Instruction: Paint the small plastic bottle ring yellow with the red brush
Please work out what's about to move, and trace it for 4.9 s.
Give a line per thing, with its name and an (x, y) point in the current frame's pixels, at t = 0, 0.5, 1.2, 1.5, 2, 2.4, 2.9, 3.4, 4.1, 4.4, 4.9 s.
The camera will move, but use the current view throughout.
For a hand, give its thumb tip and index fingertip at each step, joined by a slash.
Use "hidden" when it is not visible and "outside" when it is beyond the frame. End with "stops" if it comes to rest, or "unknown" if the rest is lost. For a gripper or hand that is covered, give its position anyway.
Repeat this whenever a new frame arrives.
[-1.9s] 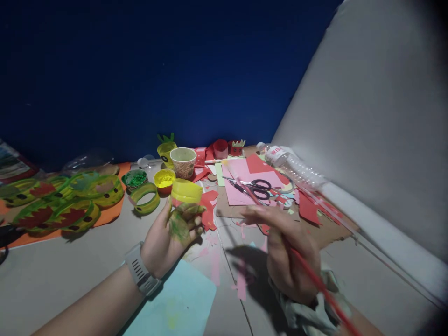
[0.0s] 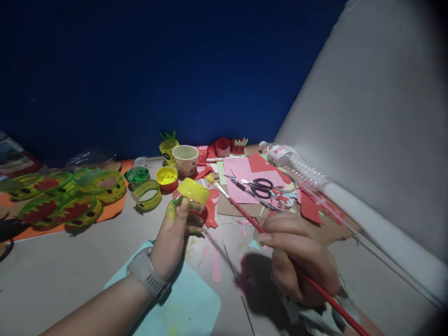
yellow-painted plastic bottle ring: (193, 196) (192, 197) (189, 194) (186, 193) (184, 191) (182, 193) (181, 191) (182, 189) (221, 211) (227, 210) (219, 234)
long red paintbrush: (283, 254) (263, 260) (262, 259) (261, 258) (265, 259) (260, 257) (256, 252) (262, 251) (258, 234) (270, 235) (265, 246)
left hand: (189, 200)/(195, 201) (186, 198)/(193, 204) (181, 196)/(189, 201) (177, 196)/(189, 201) (173, 196)/(188, 200) (171, 194)/(187, 198) (169, 190)/(188, 195) (171, 190)/(190, 201) (199, 207)/(217, 237) (183, 210)/(205, 218) (214, 248)/(210, 209)
right hand: (270, 247)/(261, 238) (248, 242)/(231, 242) (248, 240)/(229, 239) (247, 241)/(230, 241) (249, 238)/(231, 239) (249, 237)/(231, 238) (250, 238)/(231, 237) (249, 235)/(235, 231) (235, 232)/(240, 192) (242, 230)/(252, 186) (237, 254)/(238, 199)

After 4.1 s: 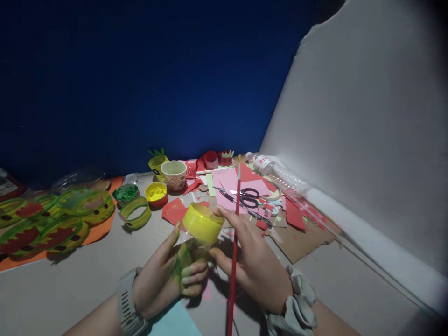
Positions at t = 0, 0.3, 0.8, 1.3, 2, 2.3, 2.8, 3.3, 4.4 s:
yellow-painted plastic bottle ring: (202, 227) (207, 225) (199, 251) (191, 229) (193, 237) (194, 239) stops
long red paintbrush: (234, 247) (243, 248) (240, 260) (320, 228) (303, 213) (304, 211) (301, 208) (304, 206) (265, 206)
left hand: (183, 224)/(198, 253) (165, 229)/(189, 234) (195, 265)/(192, 226) (197, 241)/(186, 218) (202, 250)/(192, 226) (200, 253)/(190, 228) stops
right hand: (216, 247)/(217, 208) (220, 245)/(226, 202) (216, 270)/(214, 215) (272, 207)/(253, 202) (268, 207)/(255, 220) (267, 207)/(254, 219) (270, 204)/(257, 216) (275, 203)/(262, 216) (262, 196)/(253, 210)

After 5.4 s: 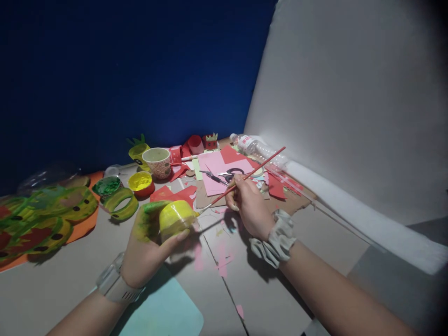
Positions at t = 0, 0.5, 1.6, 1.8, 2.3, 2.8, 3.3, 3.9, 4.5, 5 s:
yellow-painted plastic bottle ring: (177, 221) (175, 218) (187, 218) (184, 214) (175, 218) (178, 217) (178, 219) (180, 218) (185, 223) (187, 221)
long red paintbrush: (238, 184) (240, 181) (232, 228) (227, 226) (272, 176) (280, 177) (284, 178) (293, 175) (315, 192) (232, 229)
left hand: (187, 229)/(172, 207) (185, 228)/(168, 206) (186, 239)/(174, 201) (181, 229)/(171, 205) (187, 225)/(174, 206) (187, 226)/(175, 208) (189, 229)/(176, 209) (189, 228)/(176, 210) (187, 239)/(173, 213) (185, 240)/(173, 207)
right hand: (235, 174)/(231, 187) (227, 178)/(223, 191) (201, 233)/(194, 198) (206, 220)/(196, 182) (242, 183)/(225, 196) (236, 188)/(224, 201) (238, 187)/(228, 201) (237, 188)/(228, 203) (232, 190)/(222, 195) (202, 235)/(194, 196)

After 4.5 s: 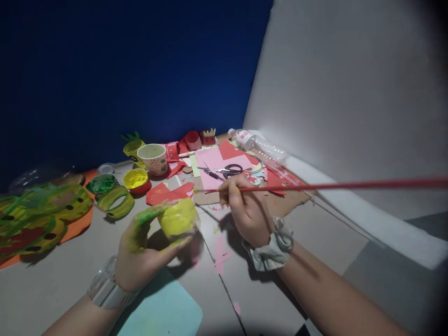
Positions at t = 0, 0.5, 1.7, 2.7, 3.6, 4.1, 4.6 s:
yellow-painted plastic bottle ring: (179, 220) (180, 219) (171, 214) (169, 219) (145, 228) (143, 227) (161, 216)
long red paintbrush: (315, 187) (227, 227) hidden (284, 182) (109, 107) (76, 135) (235, 171)
left hand: (182, 237)/(166, 210) (177, 239)/(165, 204) (182, 225)/(169, 205) (183, 225)/(165, 209) (160, 256)/(148, 212) (155, 252)/(147, 212) (173, 230)/(164, 204)
right hand: (227, 186)/(217, 191) (196, 233)/(187, 193) unknown

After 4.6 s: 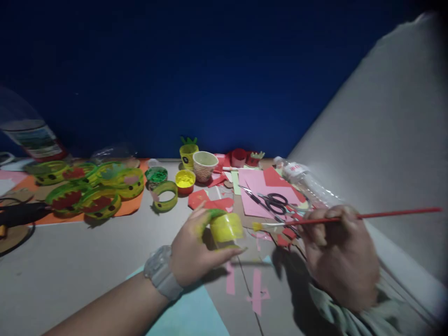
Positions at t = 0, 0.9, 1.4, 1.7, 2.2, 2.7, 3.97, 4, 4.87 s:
yellow-painted plastic bottle ring: (227, 230) (234, 231) (237, 229) (234, 229) (232, 226) (233, 227) (243, 233) stops
long red paintbrush: (343, 218) (316, 219) (365, 218) (345, 223) (389, 229) (392, 232) (361, 225) (359, 224) (414, 233)
left hand: (240, 250)/(229, 218) (238, 245)/(228, 219) (240, 244)/(229, 220) (241, 247)/(229, 222) (242, 240)/(227, 220) (240, 242)/(227, 223) (248, 255)/(238, 220) (250, 256)/(239, 220) (248, 251)/(236, 223)
right hand: (330, 210)/(320, 229) (318, 209)/(306, 217) (353, 207)/(344, 216) (332, 215)/(324, 223) (350, 219)/(340, 225) (334, 222)/(331, 228) (341, 215)/(335, 224) (338, 214)/(332, 224) (351, 219)/(338, 224)

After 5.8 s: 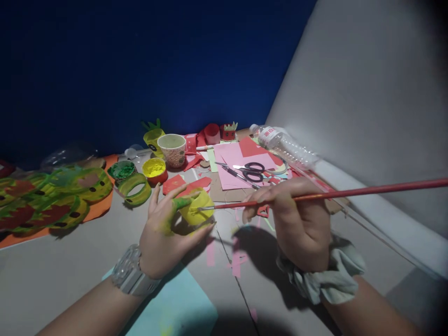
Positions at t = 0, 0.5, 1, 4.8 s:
yellow-painted plastic bottle ring: (197, 209) (200, 212) (206, 218) hidden
long red paintbrush: (322, 196) (301, 211) (248, 216) (333, 187)
left hand: (206, 222)/(196, 198) (203, 233)/(188, 201) (206, 238)/(192, 203) unknown
right hand: (279, 193)/(269, 198) (256, 196)/(245, 175) (223, 237)/(214, 190) (313, 173)/(300, 190)

